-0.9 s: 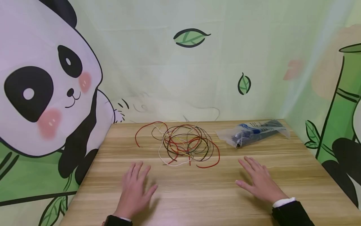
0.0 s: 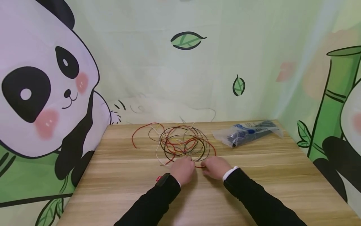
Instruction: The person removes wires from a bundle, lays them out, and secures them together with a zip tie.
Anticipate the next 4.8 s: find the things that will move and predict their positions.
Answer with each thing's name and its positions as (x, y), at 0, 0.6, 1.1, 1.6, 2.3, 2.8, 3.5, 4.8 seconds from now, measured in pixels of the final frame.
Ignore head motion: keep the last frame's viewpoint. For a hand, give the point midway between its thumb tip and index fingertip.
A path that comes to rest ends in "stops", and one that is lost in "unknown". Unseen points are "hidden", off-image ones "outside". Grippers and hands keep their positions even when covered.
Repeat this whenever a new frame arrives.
short red wire: (214, 149) (214, 150) (216, 153) (215, 155) (206, 162) (198, 162) (176, 164) (191, 190)
left hand: (188, 164) (194, 164) (194, 163) (187, 162) (168, 163) (149, 167) (126, 173) (145, 183)
right hand: (200, 167) (198, 166) (197, 166) (200, 166) (201, 161) (204, 158) (207, 152) (230, 173)

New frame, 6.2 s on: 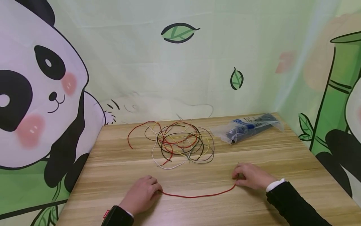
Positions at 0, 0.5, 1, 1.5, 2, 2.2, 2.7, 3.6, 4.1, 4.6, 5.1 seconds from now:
green wire: hidden hidden hidden hidden hidden hidden hidden (188, 156) (182, 155) (179, 154) (177, 155)
left hand: (161, 186) (165, 187) (162, 176) (188, 159) (191, 160) (191, 160) (190, 160) (176, 149) (162, 149) (149, 149) (141, 158)
right hand: (228, 176) (228, 176) (229, 155) (194, 159) (195, 158) (194, 157) (193, 158) (199, 157) (202, 155) (208, 151) (222, 147)

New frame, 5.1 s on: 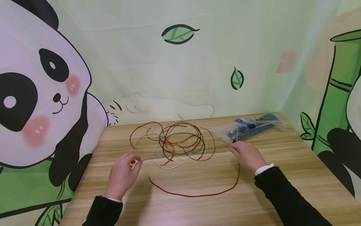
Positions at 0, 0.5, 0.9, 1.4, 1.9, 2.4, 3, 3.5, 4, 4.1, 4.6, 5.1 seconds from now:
green wire: (178, 155) (176, 174) (177, 198) (175, 188) (176, 170) (178, 169) (179, 170) (182, 172) (184, 173) (183, 180) (184, 198) (184, 205)
left hand: (142, 158) (129, 168) (141, 170) (149, 168) (142, 171) (145, 178) (144, 178) (144, 178) (142, 179) (143, 183) (142, 188) (146, 186)
right hand: (223, 146) (242, 150) (211, 178) (178, 188) (205, 166) (226, 152) (241, 148) (253, 150) (257, 151) (255, 153) (252, 169) (244, 171)

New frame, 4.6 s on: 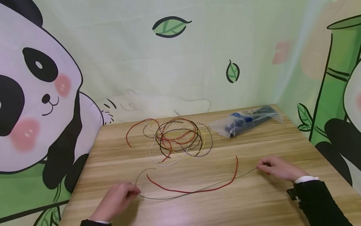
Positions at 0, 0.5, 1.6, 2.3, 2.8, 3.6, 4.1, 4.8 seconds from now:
yellow wire: (196, 147) (196, 147) (196, 147) hidden hidden (183, 150) (183, 152) (174, 156)
left hand: (140, 187) (144, 184) (149, 164) (179, 153) (178, 154) (170, 151) (156, 153) (137, 163)
right hand: (250, 163) (241, 166) (221, 139) (185, 156) (183, 155) (187, 155) (196, 151) (201, 147)

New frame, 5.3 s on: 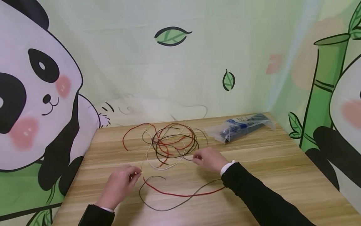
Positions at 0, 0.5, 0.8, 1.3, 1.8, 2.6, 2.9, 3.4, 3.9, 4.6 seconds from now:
yellow wire: (178, 162) (172, 174) (178, 170) (180, 168) (185, 176) (183, 194) (183, 192) stops
left hand: (142, 169) (155, 169) (148, 170) (137, 177) (132, 184) (135, 194) (137, 191) (139, 190) (138, 188) (166, 163)
right hand: (190, 157) (172, 173) (186, 168) (211, 155) (234, 160) (230, 174) (230, 172) (229, 170) (229, 169) (177, 164)

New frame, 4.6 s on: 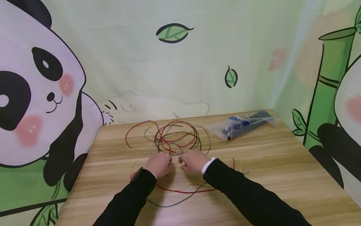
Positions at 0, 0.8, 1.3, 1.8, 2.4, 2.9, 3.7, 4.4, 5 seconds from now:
white wire: (174, 163) (172, 158) (173, 155) (170, 156) (172, 156) (175, 161) (184, 167) (187, 181) (188, 179)
left hand: (168, 160) (169, 159) (167, 156) (155, 158) (144, 160) (141, 170) (142, 179) (150, 186) (153, 187)
right hand: (179, 161) (175, 159) (179, 158) (180, 155) (188, 151) (203, 149) (228, 149) (233, 158) (232, 162)

